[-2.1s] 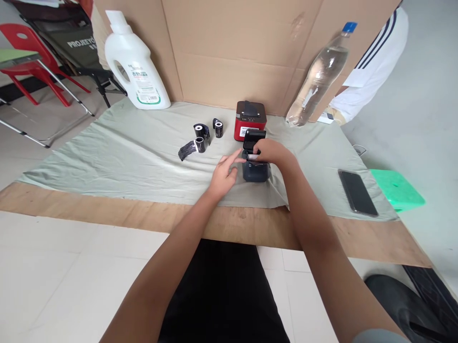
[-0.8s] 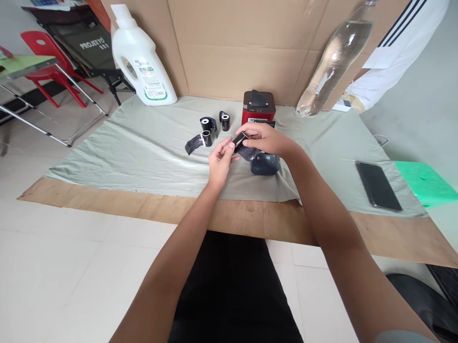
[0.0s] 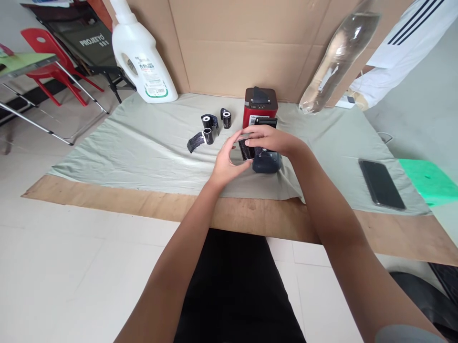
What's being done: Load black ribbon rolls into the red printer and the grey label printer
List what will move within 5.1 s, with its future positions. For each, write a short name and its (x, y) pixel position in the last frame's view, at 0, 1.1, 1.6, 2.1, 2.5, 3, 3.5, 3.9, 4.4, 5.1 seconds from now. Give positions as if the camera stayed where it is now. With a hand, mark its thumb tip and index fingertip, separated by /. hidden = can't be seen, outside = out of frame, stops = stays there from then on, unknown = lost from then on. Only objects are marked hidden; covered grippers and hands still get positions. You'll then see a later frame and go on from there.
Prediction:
black ribbon roll: (246, 148) (241, 152) (236, 146) (235, 125) (229, 126) stops
black ribbon roll: (207, 121) (207, 121) (207, 121) (207, 121) (207, 121) (206, 121) (204, 108) (269, 136) (263, 158) (264, 148)
left hand: (255, 160)/(243, 130) (246, 161)/(236, 135) (244, 153)/(236, 152) (242, 163)/(245, 160) (246, 166)/(246, 162) (247, 165)/(248, 162) (245, 162)/(246, 160) (257, 160)/(251, 148) (265, 164)/(264, 157) (266, 165)/(269, 163)
right hand: (246, 145)/(236, 136) (240, 145)/(235, 137) (237, 151)/(237, 142) (233, 130)/(231, 119) (222, 131)/(229, 121) (206, 115)/(206, 116) (203, 113)/(206, 112) (278, 124)/(284, 146) (272, 163)/(263, 155) (271, 145)/(267, 145)

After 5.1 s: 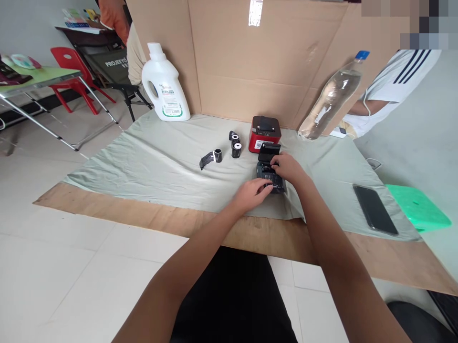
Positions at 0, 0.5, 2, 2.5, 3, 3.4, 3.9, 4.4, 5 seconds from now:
red printer with black lid: (265, 132) (265, 132) (265, 132) (265, 132) (266, 133) (268, 138) (266, 172) stops
grey label printer: (270, 175) (271, 176) (270, 170) (296, 143) (298, 147) stops
left hand: (272, 186)/(274, 184) (270, 187)/(277, 184) (258, 184)/(257, 169) (262, 189)/(261, 174) (253, 146)/(252, 132) (257, 150)/(261, 127) (245, 192)/(248, 169) (242, 191)/(251, 172) (241, 192)/(251, 173)
right hand: (275, 167)/(271, 166) (276, 164)/(274, 162) (263, 181)/(288, 155) (286, 151)/(313, 136) (270, 143)/(281, 129) (264, 147)/(278, 130) (263, 191)/(279, 167) (267, 191)/(285, 167) (282, 184)/(281, 166)

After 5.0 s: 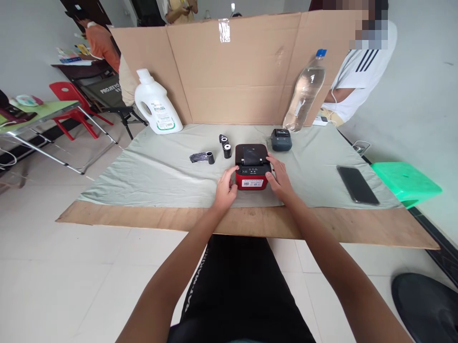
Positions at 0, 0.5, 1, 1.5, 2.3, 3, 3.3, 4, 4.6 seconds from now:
black ribbon roll: hidden (250, 150) (250, 150) (250, 154) (250, 161) (241, 148) (232, 147) stops
left hand: (233, 185)/(238, 167) (235, 185)/(236, 166) (237, 186)/(238, 165) (237, 185)/(239, 167) (237, 184)/(239, 166) (234, 148)/(235, 147) (231, 153)/(227, 147) (232, 154)/(229, 147) (231, 154)/(231, 150)
right hand: (266, 173)/(264, 158) (267, 129)/(262, 131) (256, 144)/(253, 150) (253, 162)/(245, 161) (247, 167)/(250, 163) (240, 155)/(235, 148) (236, 153)/(235, 150) (236, 152)/(231, 138) (236, 155)/(230, 140)

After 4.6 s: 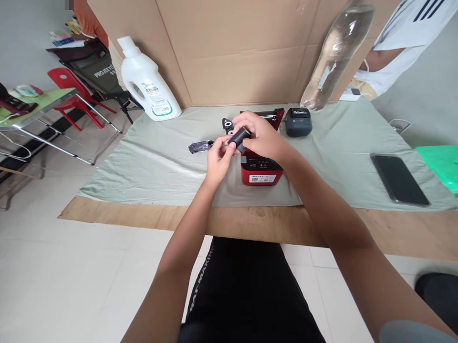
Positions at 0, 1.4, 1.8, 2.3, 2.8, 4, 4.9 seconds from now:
black ribbon roll: (239, 137) (214, 132) stops
black ribbon roll with loose tail: (210, 145) (210, 145) (213, 146) (259, 128) (260, 151) hidden hidden
left hand: (236, 145)/(235, 139) (215, 132)/(212, 122) (214, 152)/(211, 146) (245, 118)/(244, 135) (260, 163)/(262, 160) (244, 150)/(240, 134) (247, 159)/(248, 146)
right hand: (241, 145)/(234, 127) (194, 233)/(187, 231) (194, 231)/(186, 229) (260, 134)/(253, 129) (268, 148)/(263, 151) (268, 122)/(273, 146) (267, 182)/(277, 148)

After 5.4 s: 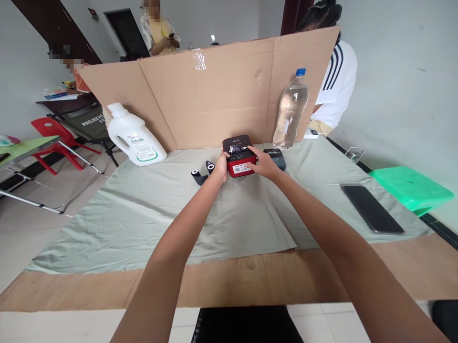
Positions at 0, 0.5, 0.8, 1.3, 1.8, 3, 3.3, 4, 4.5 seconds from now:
grey label printer: (276, 159) (271, 158) (271, 166) (245, 202) (246, 204) (244, 209) (244, 209) (243, 209) hidden
left hand: (230, 155)/(232, 149) (237, 176)/(231, 159) (247, 206)/(248, 192) (237, 200)/(238, 190) (234, 207)/(241, 194) (227, 208)/(241, 195) (227, 205)/(237, 189) (229, 205)/(240, 199) (227, 202)/(233, 188)
right hand: (246, 165)/(247, 146) (264, 165)/(281, 150) (266, 174)/(285, 158) (241, 209)/(259, 184) (242, 213)/(263, 186) (248, 200)/(260, 188) (258, 194)/(261, 190) (253, 195)/(259, 194) unknown

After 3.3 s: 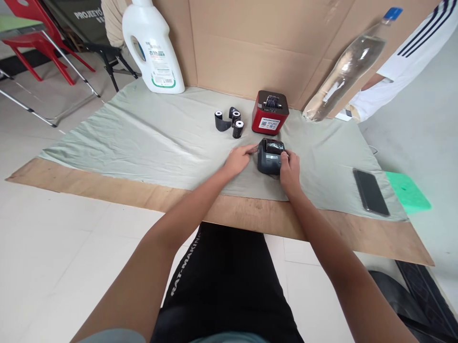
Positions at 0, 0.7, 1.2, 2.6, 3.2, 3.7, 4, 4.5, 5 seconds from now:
black ribbon roll: hidden hidden hidden (274, 148) (265, 143) (258, 138) (256, 135) (254, 137) (257, 144)
left hand: (245, 156)/(259, 144) (248, 156)/(259, 153) (247, 153)/(256, 142) (255, 160)/(274, 146) (259, 139)/(260, 141) (256, 139)/(253, 133) (254, 137)/(251, 133) (256, 144)/(250, 137) (263, 157)/(260, 130)

